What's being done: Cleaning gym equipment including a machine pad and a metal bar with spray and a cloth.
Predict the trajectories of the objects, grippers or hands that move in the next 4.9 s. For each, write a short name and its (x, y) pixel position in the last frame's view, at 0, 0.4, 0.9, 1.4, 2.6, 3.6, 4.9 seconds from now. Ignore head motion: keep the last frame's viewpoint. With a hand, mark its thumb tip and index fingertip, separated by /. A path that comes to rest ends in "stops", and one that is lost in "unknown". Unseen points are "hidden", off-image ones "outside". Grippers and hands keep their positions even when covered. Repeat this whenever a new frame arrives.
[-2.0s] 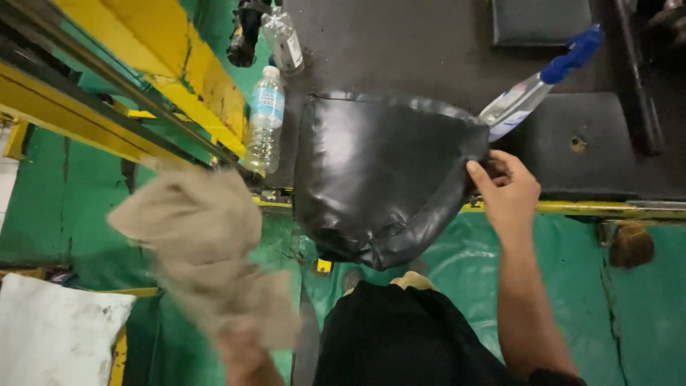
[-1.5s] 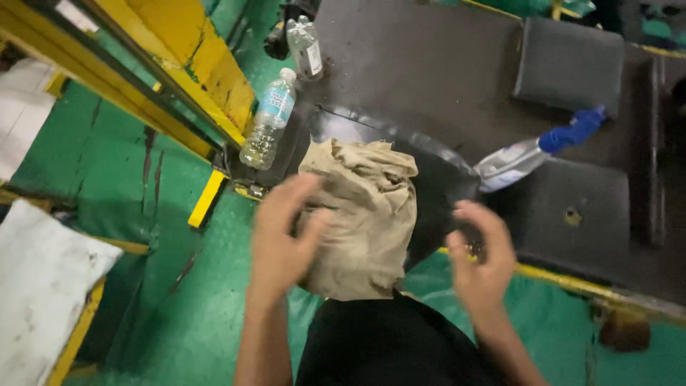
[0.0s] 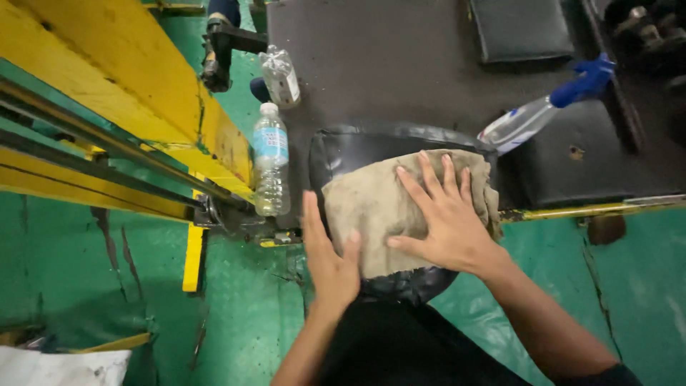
black padded seat cushion: (391, 204) (404, 220) (403, 192) (399, 212) (412, 191) (412, 188) (410, 197)
beige cleaning cloth: (402, 209) (376, 167) (415, 224) (394, 159) (410, 208) (386, 225) (421, 242)
left hand: (359, 229)/(314, 191) (401, 268)/(302, 206) (396, 263)/(305, 199) (401, 264)/(310, 197) (395, 250)/(316, 183) (389, 253)/(289, 219) (401, 268)/(315, 217)
right hand: (389, 246)/(397, 173) (338, 182)/(348, 125) (415, 271)/(420, 206) (349, 149)/(339, 119) (402, 247)/(395, 199) (362, 251)/(335, 234) (427, 264)/(429, 223)

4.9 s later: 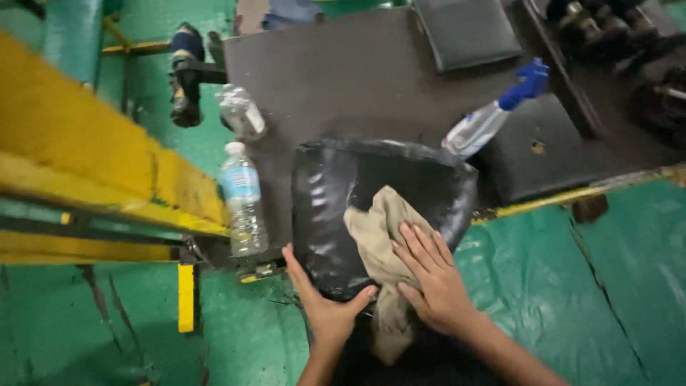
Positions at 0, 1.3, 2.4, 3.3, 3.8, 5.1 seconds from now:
black padded seat cushion: (375, 214) (363, 221) (381, 225) (373, 216) (380, 207) (375, 295)
beige cleaning cloth: (391, 257) (368, 170) (346, 183) (416, 224) (402, 254) (422, 195)
left hand: (374, 287)/(284, 249) (386, 285)/(302, 252) (370, 284)/(305, 242) (345, 281)/(321, 261) (342, 274)/(325, 264) (362, 349)/(312, 305)
right hand: (400, 278)/(396, 238) (316, 132)/(340, 133) (313, 153)/(316, 128) (416, 206)/(416, 168) (425, 269)/(418, 244) (465, 207)/(439, 195)

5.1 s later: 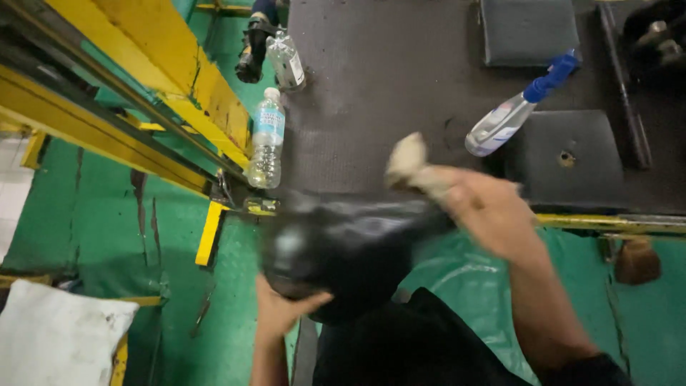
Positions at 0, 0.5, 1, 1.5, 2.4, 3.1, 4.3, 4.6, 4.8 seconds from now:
black padded seat cushion: (348, 249) (314, 287) (329, 236) (300, 267) (347, 274) (331, 250) (349, 226) (408, 237) (391, 202)
beige cleaning cloth: (416, 169) (321, 224) (400, 187) (323, 205) (393, 206) (330, 173) (432, 143) (459, 104) (424, 147)
left hand: (324, 294)/(295, 246) (323, 285)/(315, 255) (295, 282)/(280, 260) (325, 294)/(311, 267) (349, 294)/(329, 272) (340, 280)/(329, 260) (293, 286)/(266, 257) (332, 301)/(338, 280) (354, 248)/(365, 230)
right hand: (452, 188)/(433, 175) (309, 307)/(273, 275) (401, 184)/(394, 178) (304, 282)/(290, 215) (424, 265)/(403, 199) (355, 236)/(338, 178) (470, 151)/(443, 150) (530, 124)/(494, 134) (481, 160)/(464, 165)

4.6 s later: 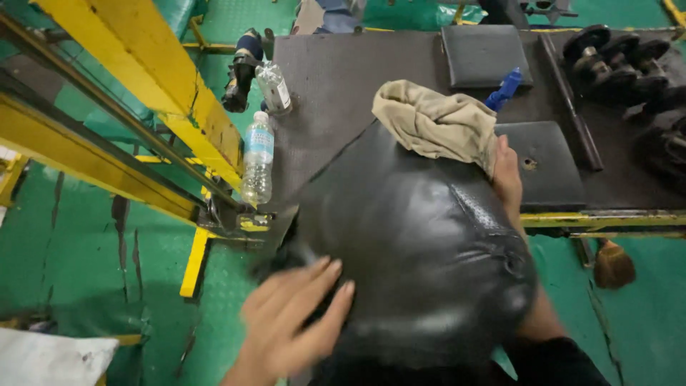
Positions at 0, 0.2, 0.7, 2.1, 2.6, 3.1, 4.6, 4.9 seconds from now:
black padded seat cushion: (402, 247) (382, 216) (374, 206) (362, 190) (363, 209) (385, 195) (381, 195) (374, 199)
beige cleaning cloth: (437, 123) (408, 164) (494, 210) (372, 207) (376, 183) (375, 217) (346, 198) (343, 200)
left hand: (339, 306)/(344, 285) (353, 258)/(363, 239) (363, 284)/(380, 234) (362, 273)/(328, 192) (364, 270)/(329, 192) (343, 216)/(317, 172) (357, 175)/(323, 136) (344, 195)/(332, 155)
right hand: (501, 138)/(470, 149) (461, 173)/(446, 179) (508, 238)/(498, 223) (360, 247)/(354, 200) (346, 156)/(348, 125) (391, 171)/(391, 140) stops

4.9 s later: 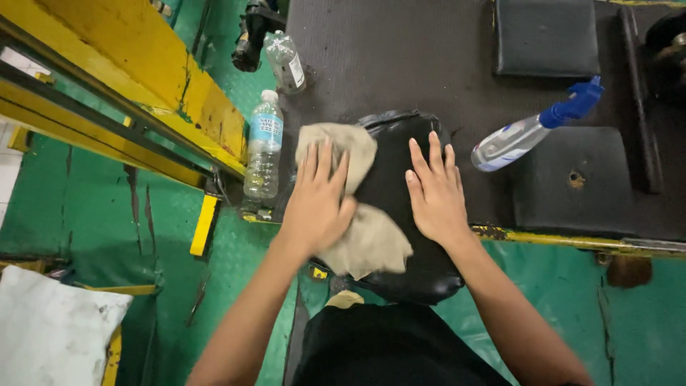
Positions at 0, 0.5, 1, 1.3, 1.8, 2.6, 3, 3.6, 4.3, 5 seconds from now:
black padded seat cushion: (384, 204) (389, 201) (398, 202) (389, 202) (370, 204) (384, 195) (381, 207) (375, 204) (382, 199) (372, 205)
beige cleaning cloth: (348, 204) (341, 217) (355, 193) (344, 198) (321, 234) (352, 233) (410, 208) (381, 172) (329, 248) (446, 177)
left hand: (350, 198)/(342, 151) (370, 222)/(352, 179) (321, 170)/(313, 139) (294, 194)/(286, 169) (282, 175)/(282, 149) (321, 164)/(307, 136) (339, 166)/(313, 136) (345, 177)/(310, 146) (338, 148)/(339, 131) (284, 180)/(272, 153)
right hand: (410, 174)/(414, 141) (412, 174)/(416, 141) (419, 164)/(427, 131) (316, 196)/(333, 139) (314, 255)/(286, 214) (333, 255)/(312, 211) (420, 219)/(414, 178) (387, 144)/(365, 120) (296, 237)/(281, 207) (473, 172)/(474, 131)

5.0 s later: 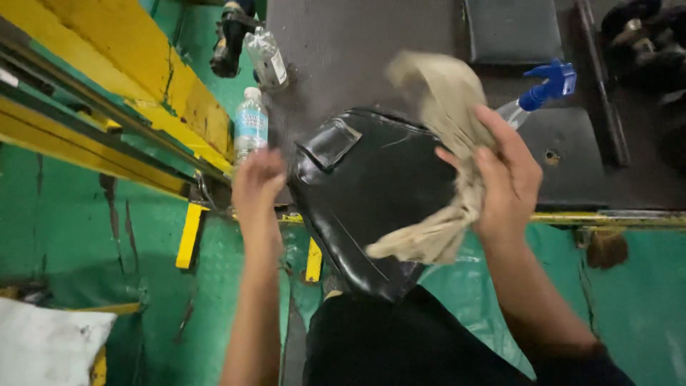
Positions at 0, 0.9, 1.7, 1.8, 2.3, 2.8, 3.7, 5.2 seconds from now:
black padded seat cushion: (375, 195) (380, 188) (369, 221) (364, 216) (362, 220) (367, 203) (358, 196) (360, 195)
beige cleaning cloth: (445, 161) (363, 275) (341, 203) (330, 212) (427, 198) (420, 170) (396, 173) (317, 159)
left hand: (281, 181)/(266, 155) (307, 238)/(333, 223) (298, 266)/(303, 255) (291, 256)/(297, 248) (283, 253)/(289, 236) (384, 289)/(372, 191) (372, 283)/(356, 188) (375, 280)/(356, 198)
right hand: (472, 153)/(469, 113) (347, 266)/(326, 254) (329, 214)/(327, 171) (331, 219)/(319, 191) (415, 178)/(423, 130) (422, 158)/(420, 127) (387, 192)/(377, 156) (301, 169)/(290, 148)

